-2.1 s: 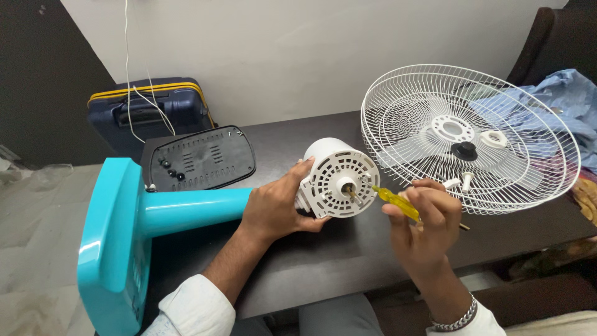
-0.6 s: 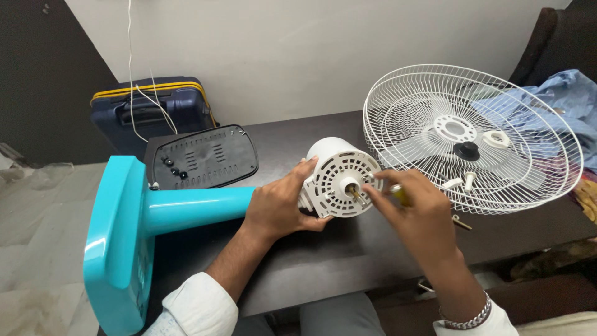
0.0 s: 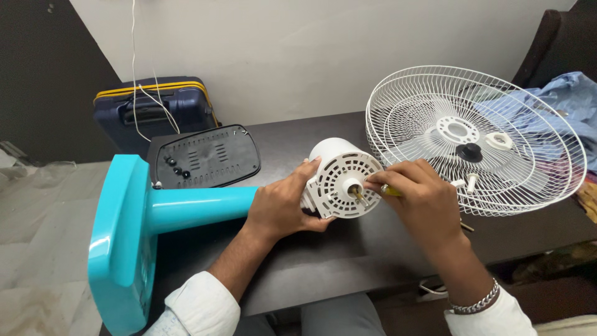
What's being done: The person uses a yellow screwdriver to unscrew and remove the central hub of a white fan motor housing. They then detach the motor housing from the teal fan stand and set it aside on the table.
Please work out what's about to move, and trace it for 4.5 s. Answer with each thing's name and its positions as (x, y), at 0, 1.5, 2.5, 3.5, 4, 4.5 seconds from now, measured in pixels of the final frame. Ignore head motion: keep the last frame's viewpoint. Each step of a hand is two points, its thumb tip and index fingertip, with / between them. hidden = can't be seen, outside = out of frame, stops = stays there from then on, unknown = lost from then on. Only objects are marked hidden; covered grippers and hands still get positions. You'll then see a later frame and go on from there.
yellow screwdriver: (389, 190) (414, 184) (438, 206) (451, 204) (429, 220) (399, 233)
small metal screw: hidden (384, 176) (409, 203) stops
right hand: (370, 188)/(376, 178) (386, 184)/(391, 173) (414, 211)/(411, 202) (433, 200)/(430, 190) (424, 213)/(429, 212) (383, 226)/(396, 223)

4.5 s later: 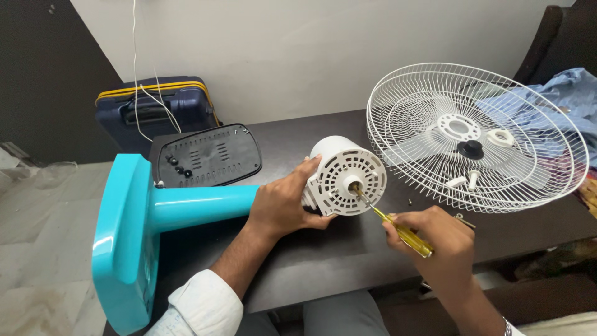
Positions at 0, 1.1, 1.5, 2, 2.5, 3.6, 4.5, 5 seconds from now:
yellow screwdriver: (401, 231) (391, 232) (380, 217) (384, 228) (389, 216) (389, 214) (389, 214) (383, 221)
right hand: (385, 224)/(398, 220) (373, 235)/(384, 222) (372, 228)/(392, 225) (380, 248)/(405, 250) (399, 229)/(407, 222) (391, 225)/(414, 213) (388, 236)/(401, 222) (395, 237)/(395, 223)

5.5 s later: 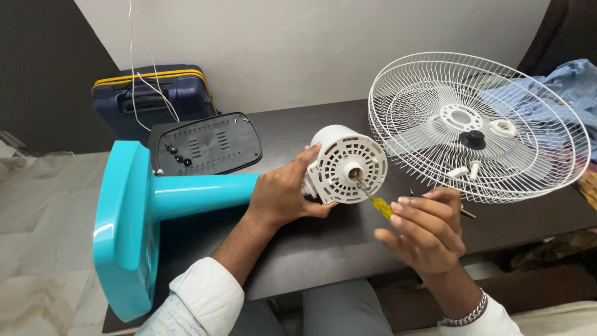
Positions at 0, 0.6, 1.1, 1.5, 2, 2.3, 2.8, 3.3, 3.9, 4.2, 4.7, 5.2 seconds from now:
yellow screwdriver: (383, 208) (385, 208) (382, 207) (416, 216) (394, 203) (383, 197) (383, 197) (385, 198) (374, 200) (398, 199) (438, 205) (437, 201)
small metal screw: (359, 187) (358, 187) (359, 187) (359, 189) (359, 189) (357, 187) (359, 188) (357, 189) (359, 190) (378, 190) (417, 197) (416, 194)
right hand: (376, 233)/(396, 223) (385, 230)/(390, 227) (394, 224)/(390, 219) (437, 225)/(442, 225) (359, 197)/(372, 183) (358, 191)/(370, 183) (361, 192)/(366, 183) (359, 193)/(370, 185) (358, 192)/(369, 186) (375, 194)/(380, 184) (419, 205)/(423, 198) (420, 200)/(424, 191)

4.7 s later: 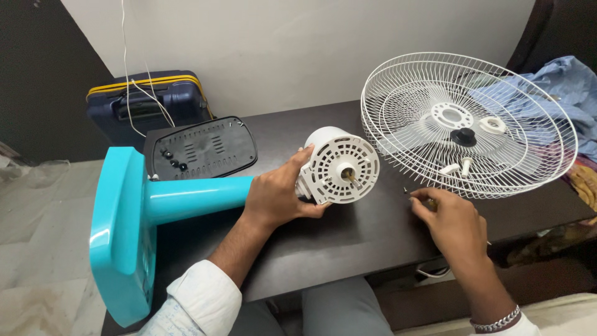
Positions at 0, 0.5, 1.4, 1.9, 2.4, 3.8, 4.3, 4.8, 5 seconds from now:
yellow screwdriver: (430, 203) (430, 200) (370, 221) (370, 217) (362, 214) (364, 205) (346, 194) (354, 196) (357, 198)
right hand: (412, 204)/(416, 197) (413, 198)/(417, 190) (355, 217)/(365, 214) (353, 211)/(365, 208) (355, 208)/(372, 212) (346, 205)/(379, 199) (345, 202)/(356, 195) (354, 203)/(368, 191) (361, 201)/(360, 186)

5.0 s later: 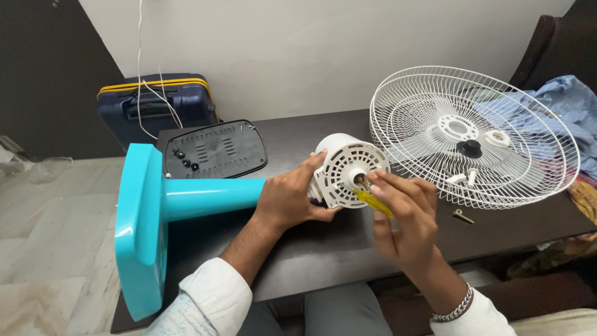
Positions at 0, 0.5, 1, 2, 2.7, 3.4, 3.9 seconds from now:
yellow screwdriver: (373, 202) (373, 203) (369, 197) (359, 205) (357, 211) (366, 209) (363, 207)
right hand: (377, 205)/(377, 190) (355, 209)/(384, 191) (365, 201)/(372, 185) (366, 221)/(368, 219) (344, 243)/(359, 236) (353, 230)/(365, 226) (353, 229)/(368, 223)

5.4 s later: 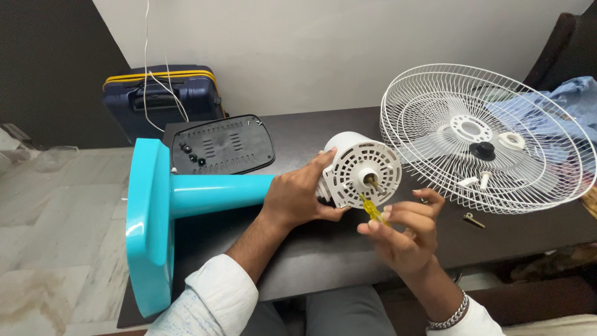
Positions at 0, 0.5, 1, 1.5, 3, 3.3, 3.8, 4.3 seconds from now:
yellow screwdriver: (372, 210) (379, 213) (379, 222) (374, 225) (368, 206) stops
right hand: (357, 229)/(374, 227) (383, 225)/(393, 225) (366, 222)/(376, 214) (352, 207)/(357, 190) (351, 193)/(353, 172) (364, 190)/(352, 178) (352, 193)/(351, 174) (364, 188)/(349, 171)

